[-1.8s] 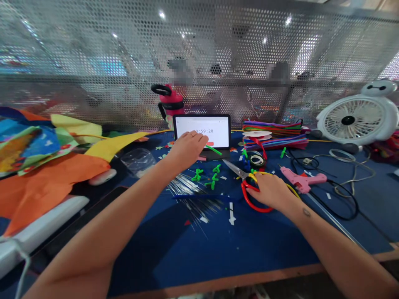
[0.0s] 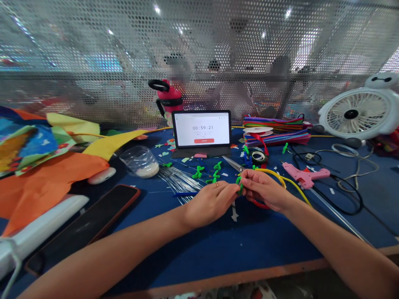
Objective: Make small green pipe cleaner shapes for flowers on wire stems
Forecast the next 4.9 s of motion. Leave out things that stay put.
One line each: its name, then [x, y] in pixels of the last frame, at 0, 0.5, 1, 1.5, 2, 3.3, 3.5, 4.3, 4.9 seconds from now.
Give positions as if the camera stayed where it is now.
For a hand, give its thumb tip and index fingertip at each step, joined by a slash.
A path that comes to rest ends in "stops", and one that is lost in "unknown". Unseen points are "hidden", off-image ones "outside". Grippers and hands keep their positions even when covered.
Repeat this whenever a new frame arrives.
short green pipe cleaner loop on wire: [239, 183] [238, 183] [238, 188] [238, 187] [239, 185] [238, 192] [239, 192] [242, 187] [243, 184]
left hand: [236, 193]/[238, 194] [232, 194]/[236, 197] [232, 193]/[235, 195] [237, 186]/[236, 191] [239, 185]/[238, 194] [239, 188]/[239, 197] stops
right hand: [240, 179]/[244, 184] [239, 182]/[242, 184] [239, 184]/[242, 186] [242, 183]/[245, 186] [241, 180]/[246, 186] [238, 187]/[242, 188] [239, 184]/[243, 188] [238, 191]/[241, 190] [236, 189]/[242, 188]

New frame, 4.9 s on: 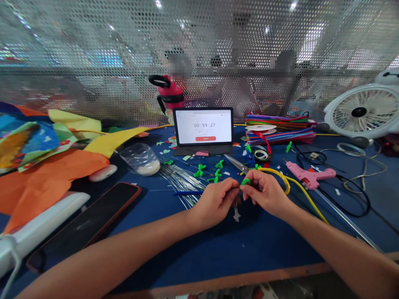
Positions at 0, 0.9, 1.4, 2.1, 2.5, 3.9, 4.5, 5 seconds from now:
short green pipe cleaner loop on wire: [245, 183] [244, 181] [241, 184] [191, 180] [165, 179] stops
left hand: [240, 190]/[240, 196] [234, 194]/[235, 193] [235, 186]/[235, 193] [193, 168]/[191, 170] [163, 172]/[154, 174] unknown
right hand: [239, 189]/[245, 188] [239, 184]/[246, 188] [243, 179]/[246, 185] [256, 164]/[258, 171] [263, 157]/[265, 163] [280, 124]/[281, 121] [274, 121]/[276, 119] [300, 85]/[302, 85]

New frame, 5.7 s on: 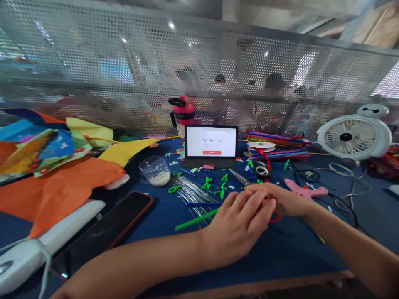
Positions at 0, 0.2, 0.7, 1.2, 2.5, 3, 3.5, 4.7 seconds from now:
long green pipe cleaner: [209, 215] [214, 218] [270, 255] [265, 155] [262, 139] [256, 142] [262, 141] [262, 142]
left hand: [262, 221]/[273, 201] [252, 221]/[262, 206] [269, 290]/[272, 267] outside/[295, 296] unknown
right hand: [257, 207]/[250, 210] [261, 218]/[256, 222] [276, 224]/[275, 226] [282, 167]/[278, 169] [278, 162]/[276, 161] [276, 164]/[274, 163] [279, 162]/[278, 161] [281, 161]/[278, 161]

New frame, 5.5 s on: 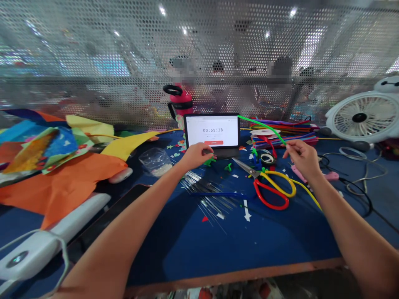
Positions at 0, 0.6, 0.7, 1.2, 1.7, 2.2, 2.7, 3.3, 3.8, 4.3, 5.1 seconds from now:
scissors with red and yellow handles: [255, 174] [255, 174] [255, 174] [266, 156] [285, 139] [294, 133] [299, 131] [313, 127] [318, 126] stops
long green pipe cleaner: [266, 125] [254, 136] [245, 153] [265, 114] [307, 92] [314, 89] [331, 85] [345, 82] [356, 80] [362, 75] [361, 74]
small green pipe cleaner shape on wire: [254, 151] [254, 151] [254, 151] [254, 151] [254, 151] [254, 151] [260, 132] hidden hidden [251, 147] [221, 151]
left hand: [213, 154]/[212, 153] [215, 152]/[215, 155] [214, 151]/[213, 154] [221, 154]/[220, 156] [250, 175]/[254, 174] [248, 162]/[249, 163] [248, 143]/[250, 141] [248, 162]/[249, 149] [243, 154]/[246, 152] [251, 149]/[251, 144] [218, 155]/[219, 153]
right hand: [287, 146]/[285, 147] [267, 177]/[275, 166] [269, 183]/[271, 169] [277, 168]/[285, 157] [291, 155]/[305, 147] [298, 151]/[312, 144] [300, 149]/[315, 143] [304, 146]/[318, 141] [306, 144]/[321, 141] [307, 144]/[323, 141] [305, 145]/[319, 142]

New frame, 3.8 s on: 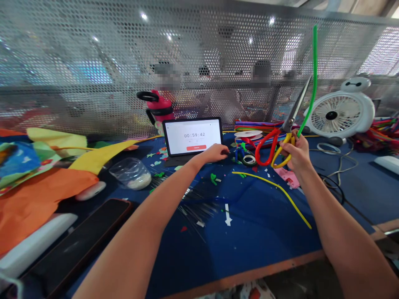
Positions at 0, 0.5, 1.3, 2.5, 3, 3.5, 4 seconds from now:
long green pipe cleaner: [315, 83] [318, 78] [317, 78] [324, 73] [325, 72] [318, 77] [317, 76]
small green pipe cleaner shape on wire: hidden [234, 149] [204, 156] [205, 154] [202, 141] [190, 138] hidden
left hand: [226, 157]/[229, 155] [234, 151]/[234, 146] [200, 160]/[203, 158] [205, 150]/[206, 150] [201, 141]/[202, 141] [192, 137]/[194, 139] [199, 169]/[200, 169]

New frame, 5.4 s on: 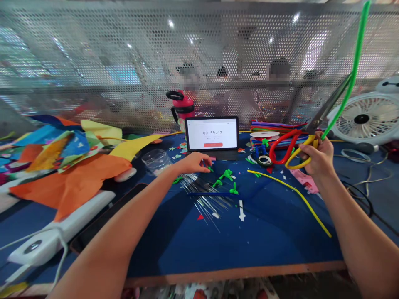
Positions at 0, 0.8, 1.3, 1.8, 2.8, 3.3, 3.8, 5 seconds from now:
scissors with red and yellow handles: [310, 128] [310, 128] [311, 128] [314, 127] [310, 128] [310, 128] [310, 128] [292, 133]
long green pipe cleaner: [355, 73] [355, 73] [356, 73] [362, 70] [359, 66] [358, 67] [360, 69] [326, 79]
small green pipe cleaner shape on wire: [208, 166] [202, 186] [202, 186] [202, 186] hidden hidden hidden hidden
small green pipe cleaner shape on wire: [228, 174] [228, 174] [228, 174] [228, 174] [228, 174] [228, 174] [242, 173] [245, 174]
left hand: [210, 171]/[211, 167] [194, 173]/[195, 172] [180, 169]/[184, 170] [184, 163]/[187, 162] [206, 184]/[205, 183] [225, 178]/[229, 169] [237, 170]/[240, 169] [244, 155]/[244, 152]
right hand: [299, 147]/[318, 144] [300, 147]/[318, 142] [300, 147]/[318, 143] [301, 147]/[319, 143] [298, 148]/[317, 143] [298, 148]/[316, 143] [299, 147]/[316, 142] [285, 153]/[299, 147]

